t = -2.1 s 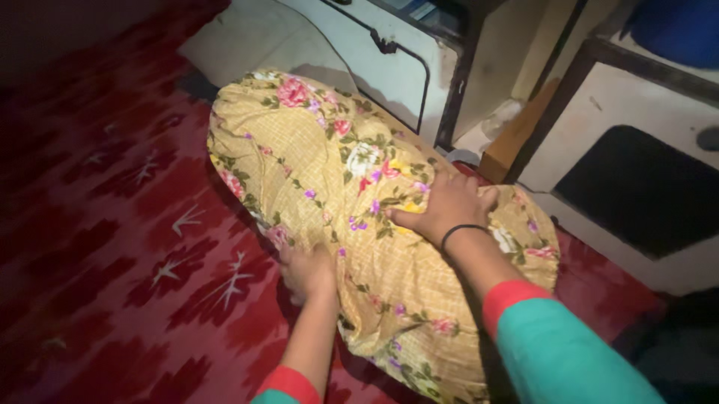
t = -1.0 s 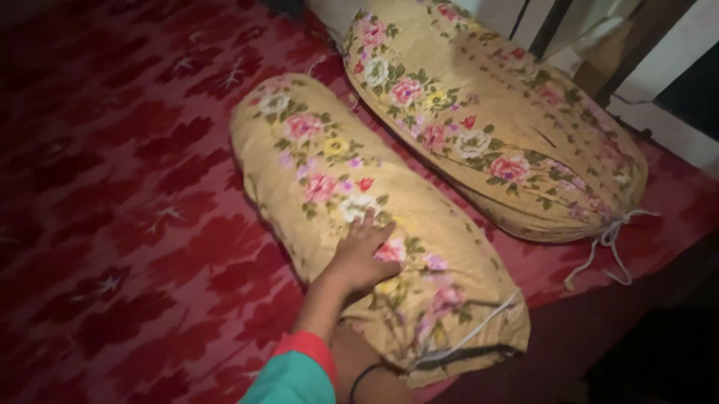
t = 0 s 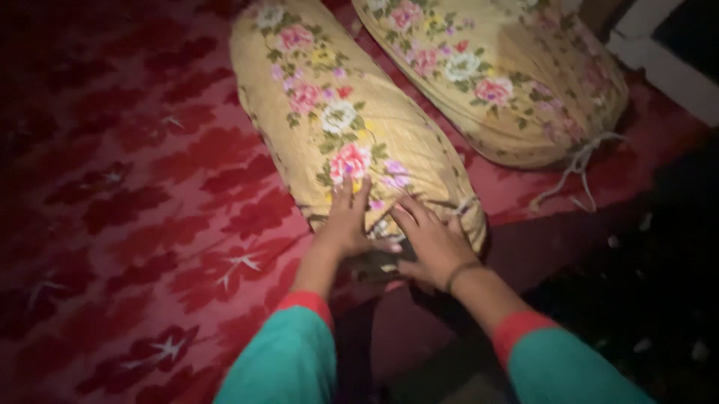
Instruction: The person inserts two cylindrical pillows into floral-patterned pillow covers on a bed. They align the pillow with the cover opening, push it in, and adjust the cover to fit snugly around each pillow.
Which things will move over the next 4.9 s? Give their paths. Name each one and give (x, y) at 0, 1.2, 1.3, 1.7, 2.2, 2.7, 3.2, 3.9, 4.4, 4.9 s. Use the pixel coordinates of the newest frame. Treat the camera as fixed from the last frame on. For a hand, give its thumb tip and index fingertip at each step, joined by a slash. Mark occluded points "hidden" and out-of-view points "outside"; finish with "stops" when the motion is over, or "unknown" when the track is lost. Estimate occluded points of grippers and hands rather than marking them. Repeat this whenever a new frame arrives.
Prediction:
yellow floral pillow cover: (348, 129) (356, 156) (354, 157) (349, 150) (348, 133) (347, 137) (347, 137) (347, 132) (344, 120) (335, 121)
mauve and white floral bolster pillow: hidden (399, 272) (401, 273) (411, 256) (413, 241) (405, 244) (408, 247) (414, 241) (423, 220) (418, 210)
left hand: (394, 251)/(365, 175) (327, 265)/(351, 222) (321, 264)/(342, 224) (347, 256)/(367, 239) (360, 224)/(382, 201) (333, 244)/(362, 218) (347, 240)/(350, 191) (437, 275)/(446, 220) (448, 206)/(433, 163) (439, 217)/(436, 180)
right hand: (403, 270)/(393, 208) (433, 249)/(410, 231) (439, 243)/(416, 225) (470, 202)/(488, 201) (473, 185)/(465, 186) (480, 196)/(486, 199) (477, 201)/(471, 208) (468, 191)/(462, 198) (466, 219)/(455, 173) (459, 229)/(470, 211)

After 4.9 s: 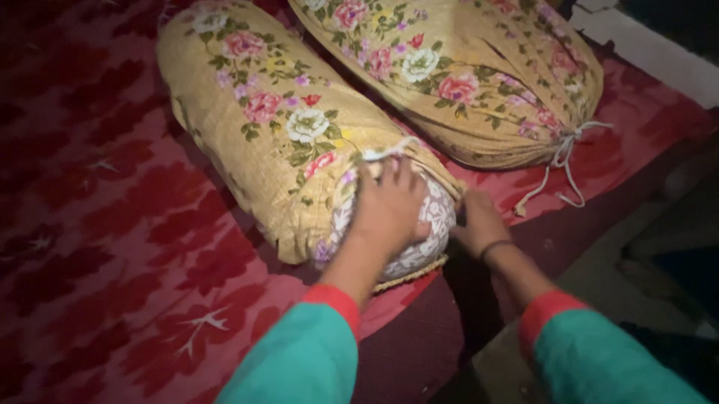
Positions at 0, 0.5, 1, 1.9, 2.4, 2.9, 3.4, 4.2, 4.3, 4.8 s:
yellow floral pillow cover: (292, 126) (294, 112) (253, 78) outside outside outside outside outside outside outside
mauve and white floral bolster pillow: (399, 219) (389, 210) (381, 144) outside outside outside outside outside outside outside
left hand: (424, 224)/(415, 181) (432, 244)/(453, 213) (406, 182)/(446, 123) outside outside outside outside outside outside outside
right hand: (450, 229)/(461, 206) (455, 232)/(451, 227) (492, 156)/(490, 161) outside outside outside outside outside outside outside

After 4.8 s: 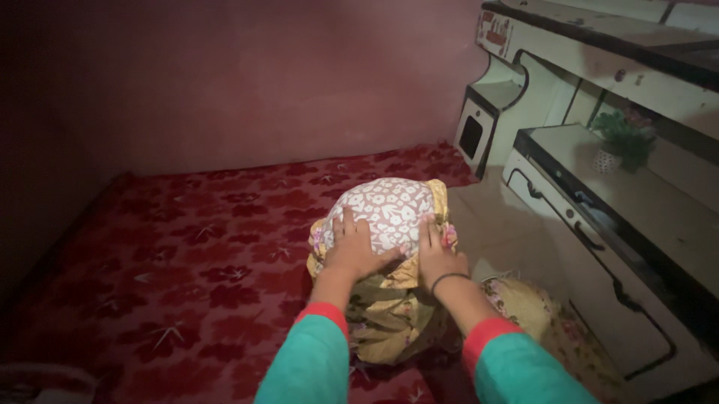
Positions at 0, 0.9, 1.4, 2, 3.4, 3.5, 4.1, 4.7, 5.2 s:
yellow floral pillow cover: (384, 301) (385, 315) (379, 315) (377, 310) (393, 308) (393, 308) (406, 321) (392, 306) (379, 296)
mauve and white floral bolster pillow: (384, 215) (386, 234) (376, 234) (383, 226) (391, 224) (394, 224) (410, 233) (411, 229) (400, 230)
left hand: (401, 258)/(361, 218) (374, 284)/(364, 203) (364, 281)/(355, 201) (380, 275)/(352, 206) (332, 262)/(331, 250) (335, 239)/(332, 234) (351, 261)/(354, 250) (337, 228)/(335, 219) (316, 227)/(326, 210)
right hand: (429, 263)/(426, 220) (419, 257)/(425, 203) (430, 300)/(438, 282) (348, 230)/(358, 185) (385, 251)/(388, 189) (387, 253)/(389, 190) (412, 252)/(414, 199) (402, 248)/(409, 197) (392, 253)/(397, 199)

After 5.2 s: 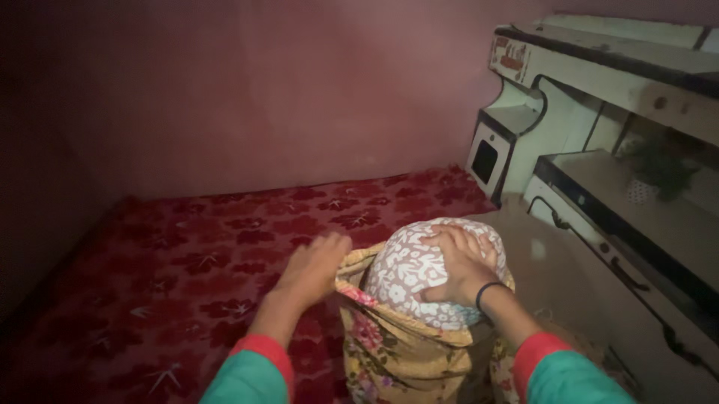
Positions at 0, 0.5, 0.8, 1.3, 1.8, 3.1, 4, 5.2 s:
yellow floral pillow cover: (404, 353) (408, 359) (414, 363) (421, 372) (410, 359) (410, 355) (400, 353) (394, 403)
mauve and white floral bolster pillow: (429, 275) (431, 278) (430, 281) (436, 282) (420, 261) (411, 266) (396, 275) (395, 306)
left hand: (331, 268)/(343, 248) (360, 302)/(357, 242) (353, 310)/(345, 266) (454, 301)/(435, 231) (405, 289)/(395, 217) (397, 279)/(384, 216) (365, 293)/(356, 233) (352, 269)/(364, 257)
right hand: (419, 303)/(425, 237) (420, 309)/(430, 244) (419, 311)/(430, 244) (428, 288)/(433, 250) (439, 287)/(439, 279) (447, 277)/(462, 251) (458, 284)/(458, 273) (422, 319)/(406, 257)

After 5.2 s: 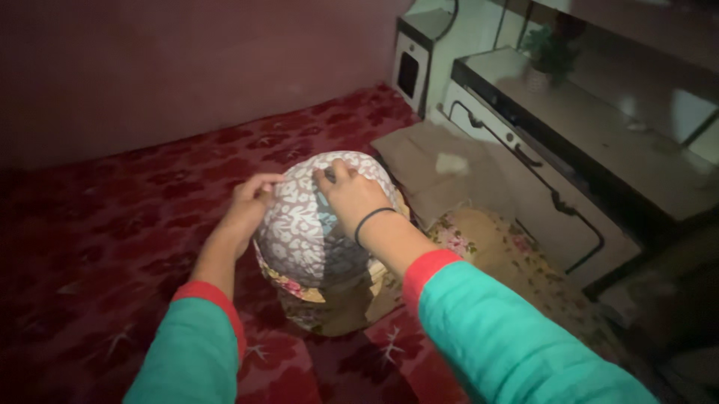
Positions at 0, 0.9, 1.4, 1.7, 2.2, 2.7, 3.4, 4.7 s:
yellow floral pillow cover: (331, 303) (360, 311) (369, 282) (360, 290) (373, 284) (377, 291) (383, 302) (385, 304)
mauve and white floral bolster pillow: (320, 222) (374, 204) (373, 207) (362, 213) (353, 222) (336, 235) (329, 254) (387, 398)
left hand: (274, 197)/(285, 184) (308, 277)/(302, 260) (299, 212)/(303, 213) (345, 142)/(338, 150) (333, 168)/(328, 159) (307, 179)/(303, 175) (291, 203)/(289, 194) outside/(351, 349)
right hand: (344, 226)/(320, 172) (419, 199)/(392, 150) (415, 197)/(395, 148) (392, 191)/(378, 150) (375, 144)/(371, 145) (376, 162)/(371, 170) (384, 209)/(374, 223) (422, 345)/(449, 346)

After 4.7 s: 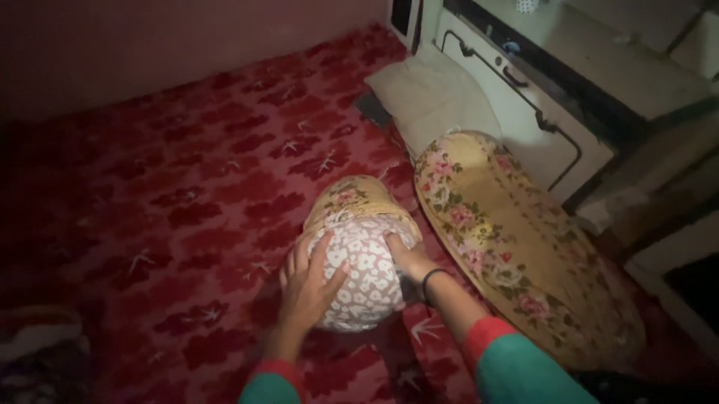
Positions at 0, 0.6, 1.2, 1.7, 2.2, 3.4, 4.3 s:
yellow floral pillow cover: (357, 202) (357, 237) (361, 238) (372, 242) (367, 245) (389, 233) (387, 230)
mauve and white floral bolster pillow: (359, 272) (380, 331) (396, 347) (415, 352) (417, 358) (372, 346) (368, 352)
left hand: (348, 268)/(329, 232) (398, 383)/(377, 332) (378, 363)/(373, 336) (335, 331)/(327, 313) (330, 312)/(328, 303) (351, 251)/(353, 239) (382, 280)/(394, 274)
right hand: (388, 233)/(415, 243) (419, 316)/(432, 320) (431, 337)/(450, 332) (364, 353)/(365, 339) (360, 348)/(361, 343) (387, 344)/(387, 343) (409, 305)/(424, 289)

